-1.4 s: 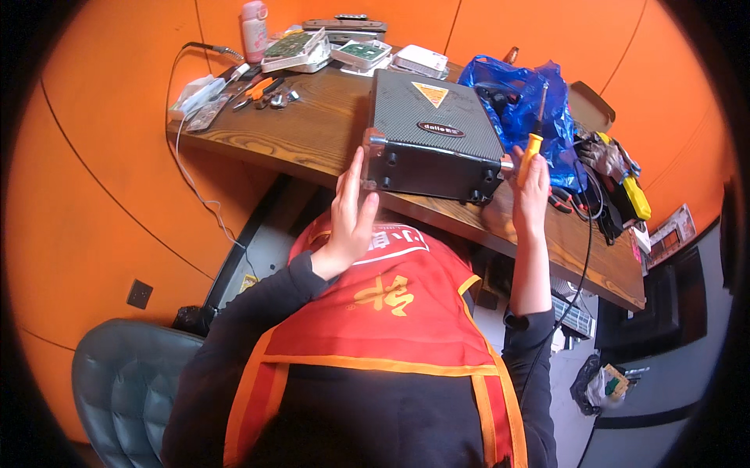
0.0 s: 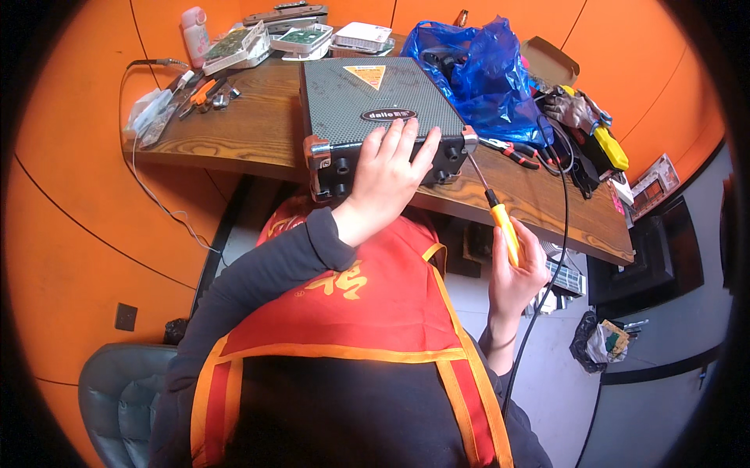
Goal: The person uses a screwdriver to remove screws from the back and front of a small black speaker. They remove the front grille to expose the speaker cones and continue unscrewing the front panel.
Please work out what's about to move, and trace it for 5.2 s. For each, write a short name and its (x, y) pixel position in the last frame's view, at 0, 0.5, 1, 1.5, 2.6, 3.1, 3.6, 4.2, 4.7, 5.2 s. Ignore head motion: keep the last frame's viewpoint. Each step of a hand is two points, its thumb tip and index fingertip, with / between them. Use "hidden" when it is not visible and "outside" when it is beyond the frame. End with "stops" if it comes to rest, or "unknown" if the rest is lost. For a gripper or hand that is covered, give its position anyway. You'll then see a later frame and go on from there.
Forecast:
left hand: (422, 163)/(435, 130) (421, 164)/(435, 130) (434, 175)/(448, 142) (493, 188)/(505, 202) (497, 209)/(508, 216) stops
right hand: (497, 232)/(512, 221) (498, 228)/(508, 218) (500, 230)/(505, 205) (508, 233)/(526, 220) (510, 237)/(526, 226) (513, 233)/(530, 219) (519, 234)/(531, 224) (506, 237)/(527, 227) (509, 239)/(522, 229) (514, 238)/(530, 226)

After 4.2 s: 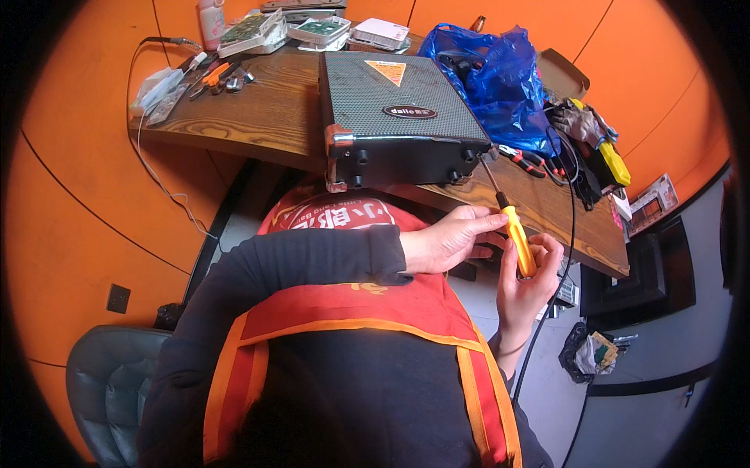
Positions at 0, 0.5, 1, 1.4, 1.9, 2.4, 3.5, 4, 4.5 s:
yellow-handled screwdriver: (507, 209) (509, 208) (511, 209) (509, 212) (508, 211) (511, 210) (555, 212) (588, 229) (572, 216)
left hand: (504, 214)/(514, 220) (503, 213)/(512, 219) (503, 215)/(510, 219) (474, 157)/(489, 139) (473, 159)/(485, 141) (471, 161)/(481, 140) (477, 165)/(477, 159) (409, 184)/(427, 177) (248, 96)/(248, 91)
right hand: (513, 240)/(534, 232) (516, 242)/(529, 233) (520, 242)/(537, 231) (521, 242)/(535, 230) (511, 247)/(525, 236) (518, 245)/(532, 233) (555, 252)/(573, 244) (581, 271)/(597, 267) (567, 260)/(586, 254)

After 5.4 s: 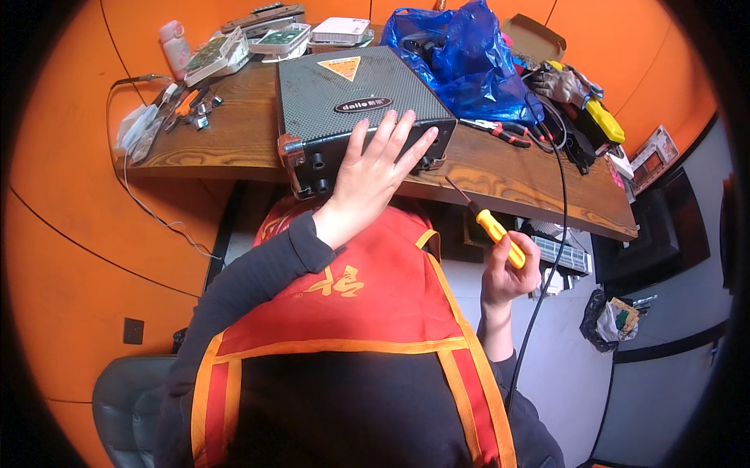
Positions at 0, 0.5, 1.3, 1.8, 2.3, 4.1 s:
yellow-handled screwdriver: (482, 215) (468, 209) (470, 205) stops
right hand: (501, 235)/(510, 234) (481, 232)/(493, 226) (479, 227)/(491, 218) (479, 229)/(489, 213) (475, 234)/(475, 207) (478, 231)/(481, 207)

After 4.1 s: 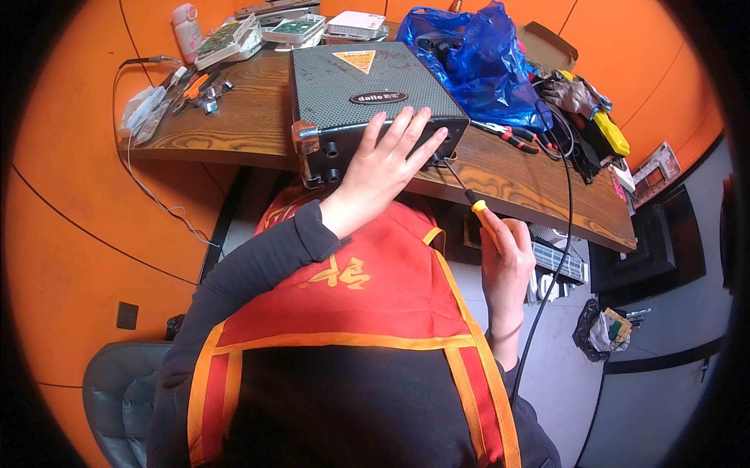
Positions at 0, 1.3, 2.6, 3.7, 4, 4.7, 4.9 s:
yellow-handled screwdriver: (478, 205) (472, 215) (478, 209) (478, 211) (436, 224) (451, 232) (451, 231)
right hand: (484, 232)/(489, 209) (475, 241)/(484, 222) (482, 236)/(491, 216) (488, 240)/(491, 213) (492, 200)/(498, 186) (450, 169)/(458, 166) (448, 165)/(454, 166)

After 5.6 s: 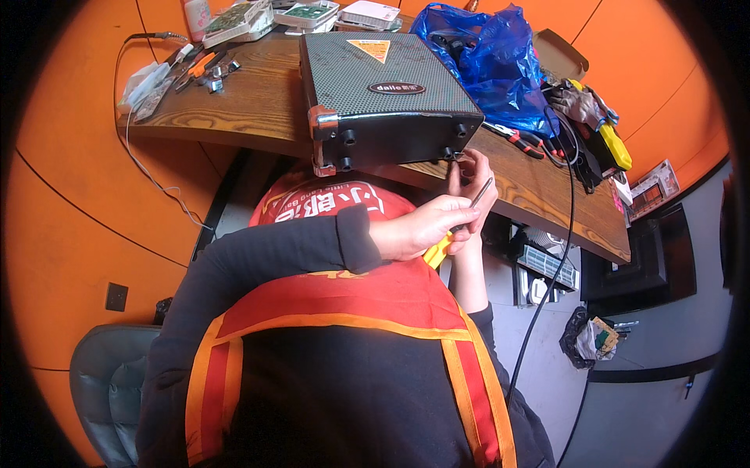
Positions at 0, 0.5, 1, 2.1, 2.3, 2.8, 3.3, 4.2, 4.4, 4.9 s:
yellow-handled screwdriver: (454, 228) (451, 230) (434, 211) (446, 213) (434, 207) (223, 83) (229, 84) (237, 86) (231, 83) (335, 190)
metal corner protector: (462, 156) (464, 166) (494, 171) (491, 189) (484, 172) hidden hidden hidden hidden hidden
left hand: (479, 208)/(471, 230) (476, 208)/(469, 229) (470, 188)/(474, 199) (490, 197)/(491, 188) (488, 177)/(491, 176) (238, 38)/(240, 46) (233, 72)/(225, 74) (251, 70)/(256, 72) (243, 58)/(253, 57) (336, 148)/(367, 147)
right hand: (456, 164)/(466, 154) (474, 162)/(472, 153) (501, 188)/(504, 180) (529, 215)/(534, 202) (554, 225)/(557, 212) (550, 234)/(552, 220) (542, 233)/(543, 221) (533, 231)/(536, 219) (501, 216)/(499, 201) (348, 269)/(327, 260)

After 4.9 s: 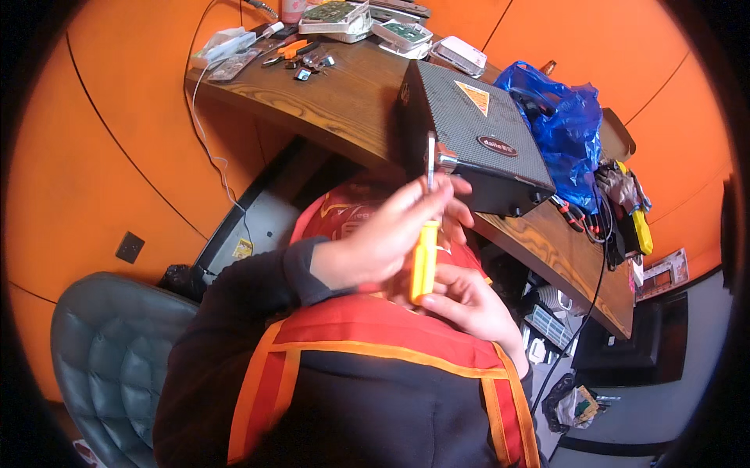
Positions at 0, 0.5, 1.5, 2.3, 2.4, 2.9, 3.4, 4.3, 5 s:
yellow-handled screwdriver: (430, 222) (459, 244) (453, 251) (454, 249) (452, 249) (454, 247) (460, 244) (527, 266) (535, 262)
left hand: (443, 186)/(465, 191) (460, 237)/(472, 235) (455, 241)/(462, 243) (455, 240)/(466, 243) (454, 239)/(466, 241) (455, 233)/(469, 240) (451, 218)/(465, 234) (486, 209)/(509, 179) (489, 211)/(509, 182)
right hand: (423, 297)/(402, 283) (462, 311)/(443, 289) (459, 300)/(435, 290) (460, 296)/(435, 293) (460, 297)/(434, 294) (466, 297)/(437, 286) (478, 291)/(446, 275) (544, 291)/(532, 282) (541, 283)/(538, 274)

